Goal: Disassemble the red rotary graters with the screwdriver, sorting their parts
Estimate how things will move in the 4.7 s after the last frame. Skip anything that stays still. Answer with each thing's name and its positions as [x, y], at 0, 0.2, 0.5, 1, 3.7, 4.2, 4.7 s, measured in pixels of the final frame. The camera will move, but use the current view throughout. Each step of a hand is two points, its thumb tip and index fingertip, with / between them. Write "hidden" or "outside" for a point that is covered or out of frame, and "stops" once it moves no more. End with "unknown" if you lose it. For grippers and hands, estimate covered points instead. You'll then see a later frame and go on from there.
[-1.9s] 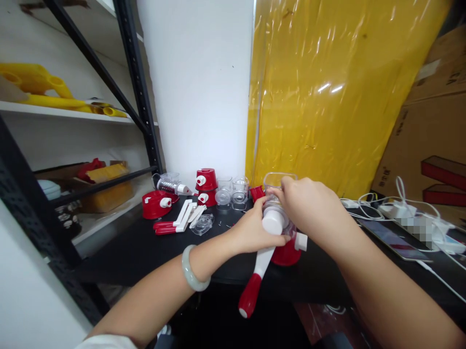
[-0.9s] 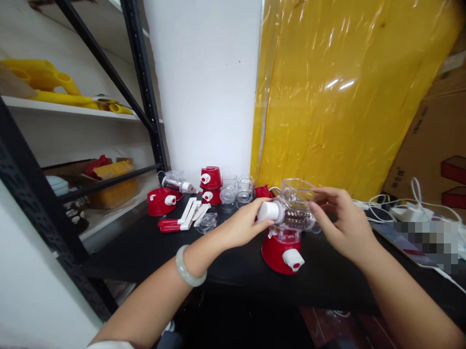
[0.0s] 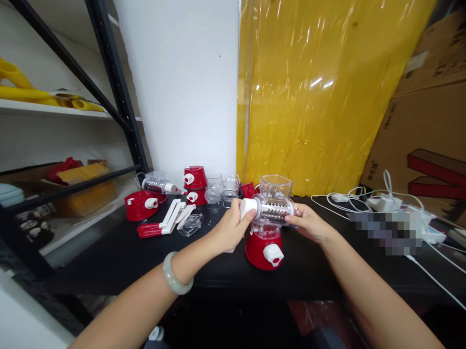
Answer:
white crank handle with red grip: [246, 210] [248, 212] [246, 211] [244, 211] hidden hidden [187, 241]
metal grating drum with white ends: [276, 209] [278, 211] [276, 210] [276, 210] [288, 192] [277, 168] hidden
right hand: [284, 221]/[274, 214] [286, 221]/[275, 215] [286, 220]/[276, 216] [286, 220]/[275, 216] [291, 200]/[293, 194] [279, 181]/[267, 164] [270, 194]/[264, 174]

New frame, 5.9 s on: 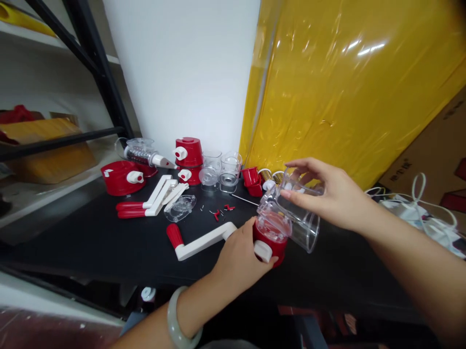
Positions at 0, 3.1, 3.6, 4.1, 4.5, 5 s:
red grater base with white knob: [269, 242] [183, 129] stops
clear plastic grater housing with hopper: [293, 211] [323, 194] stops
left hand: [274, 256]/[264, 224] [183, 128]/[168, 111] [185, 130]/[171, 108] [179, 124]/[160, 96] [211, 172]/[206, 162] [222, 228]/[219, 223]

